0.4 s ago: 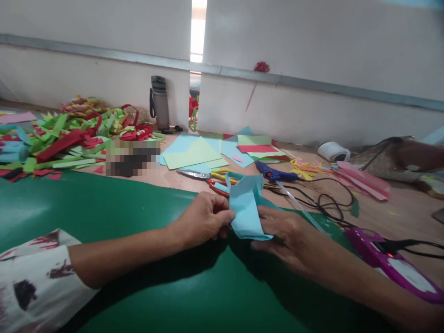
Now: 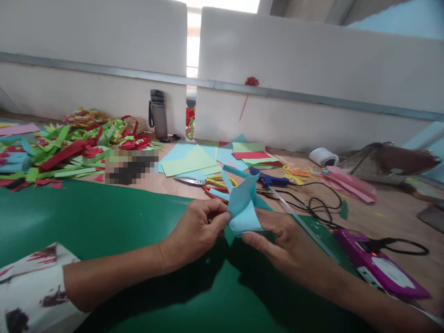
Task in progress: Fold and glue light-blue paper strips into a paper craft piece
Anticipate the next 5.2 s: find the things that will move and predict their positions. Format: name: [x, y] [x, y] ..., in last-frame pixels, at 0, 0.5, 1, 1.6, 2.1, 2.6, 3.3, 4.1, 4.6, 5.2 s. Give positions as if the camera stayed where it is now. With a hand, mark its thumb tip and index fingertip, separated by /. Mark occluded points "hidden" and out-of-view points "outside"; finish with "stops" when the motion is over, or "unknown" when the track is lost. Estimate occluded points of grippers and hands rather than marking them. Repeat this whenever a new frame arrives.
light-blue folded paper craft piece: [243, 205] [244, 207] [244, 206] [251, 206] [253, 201] [252, 202] [252, 203] [256, 214] [253, 219] [254, 223]
left hand: [230, 216]/[230, 228] [234, 215]/[235, 227] [236, 216]/[238, 228] [240, 217]/[246, 226] [249, 221]/[261, 207] [249, 221]/[261, 219] [243, 217]/[247, 225] [241, 216]/[239, 229] [248, 221]/[245, 235] [250, 222]/[242, 240]
right hand: [242, 233]/[237, 243] [248, 223]/[242, 237] [251, 215]/[248, 213] [252, 221]/[247, 220] [251, 215]/[246, 213] [252, 219]/[244, 214] [255, 216]/[250, 209] [269, 205]/[257, 214] [260, 212]/[253, 223] [261, 217]/[256, 226]

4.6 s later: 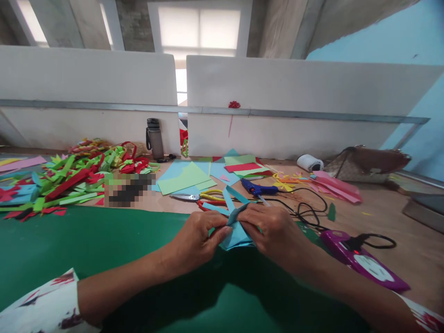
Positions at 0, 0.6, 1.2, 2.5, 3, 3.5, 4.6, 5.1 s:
light-blue folded paper craft piece: [236, 227] [237, 230] [242, 240] [245, 248] [254, 261] [255, 267] [255, 259] [264, 264]
left hand: [230, 228]/[230, 242] [232, 229]/[227, 247] [237, 235]/[237, 247] [243, 253]/[243, 208] [252, 265]/[256, 220] [247, 243]/[259, 229] [240, 243]/[253, 231] [243, 242]/[248, 263]
right hand: [241, 219]/[237, 230] [242, 224]/[239, 233] [251, 223]/[233, 224] [246, 226]/[239, 232] [251, 232]/[243, 241] [244, 232]/[235, 229] [251, 228]/[245, 229] [257, 224]/[255, 238]

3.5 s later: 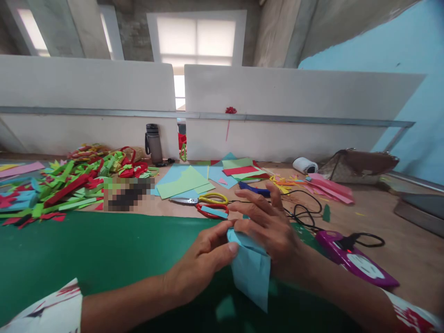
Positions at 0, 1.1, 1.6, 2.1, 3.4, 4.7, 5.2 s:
light-blue folded paper craft piece: [250, 265] [251, 257] [259, 262] [254, 264] [241, 257] [231, 244] [230, 248]
left hand: [243, 242]/[254, 229] [237, 243]/[249, 232] [240, 242]/[245, 262] [234, 246]/[238, 261] [223, 245]/[230, 259] [213, 235]/[222, 245] [220, 231]/[225, 238]
right hand: [241, 232]/[232, 230] [247, 228]/[242, 229] [253, 224]/[251, 238] [245, 234]/[247, 251] [246, 243]/[239, 256] [235, 225]/[232, 232] [237, 223]/[235, 238]

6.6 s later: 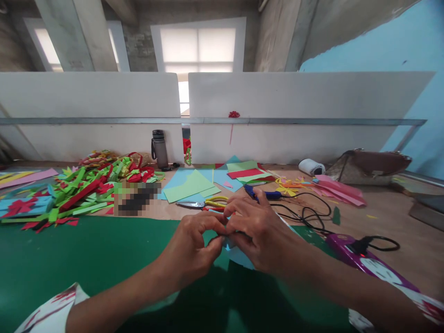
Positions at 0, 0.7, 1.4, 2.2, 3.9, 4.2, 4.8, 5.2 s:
light-blue folded paper craft piece: [239, 252] [242, 249] [221, 221] [218, 231] [231, 223] [231, 224] [228, 224] [232, 227]
left hand: [221, 239]/[230, 242] [219, 241]/[226, 246] [206, 209]/[204, 213] [213, 216]/[210, 213] unknown
right hand: [232, 230]/[234, 240] [250, 229]/[249, 241] [250, 204]/[247, 187] [247, 235]/[245, 212] [241, 222]/[245, 231] [242, 220]/[247, 239] [244, 245]/[238, 242] [242, 218]/[245, 235]

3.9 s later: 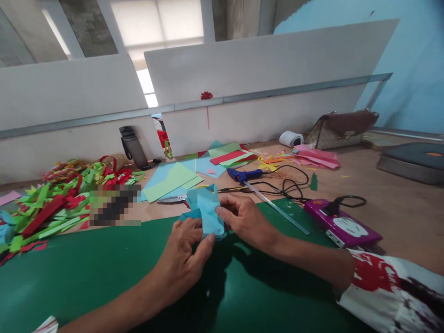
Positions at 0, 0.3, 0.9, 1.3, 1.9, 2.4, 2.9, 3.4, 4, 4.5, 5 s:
light-blue folded paper craft piece: [206, 212] [204, 214] [201, 214] [205, 216] [205, 218] [205, 219] [201, 216] [202, 220] [201, 221] [204, 222] [204, 223]
right hand: [216, 209]/[221, 217] [215, 207]/[223, 225] [218, 232]/[214, 230] [214, 205]/[221, 221] [215, 221]/[218, 221] [213, 219]/[215, 226] [221, 222]/[216, 239] [219, 226]/[210, 232] [224, 232]/[223, 245] [225, 234]/[242, 244] [228, 240]/[232, 247]

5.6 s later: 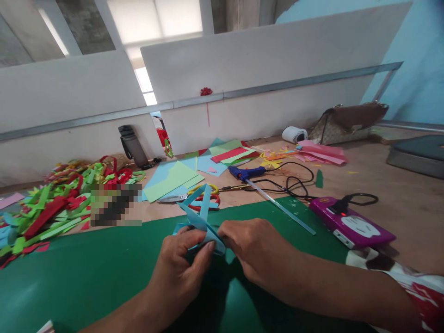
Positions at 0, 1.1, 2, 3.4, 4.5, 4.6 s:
left hand: [212, 242]/[215, 257] [207, 236]/[215, 244] [209, 240]/[211, 242] [206, 233]/[210, 240] [208, 242]/[205, 255] unknown
right hand: [239, 249]/[229, 250] [224, 243]/[226, 247] [226, 234]/[232, 243] [215, 237]/[214, 244] [221, 239]/[221, 249] [222, 239]/[222, 249]

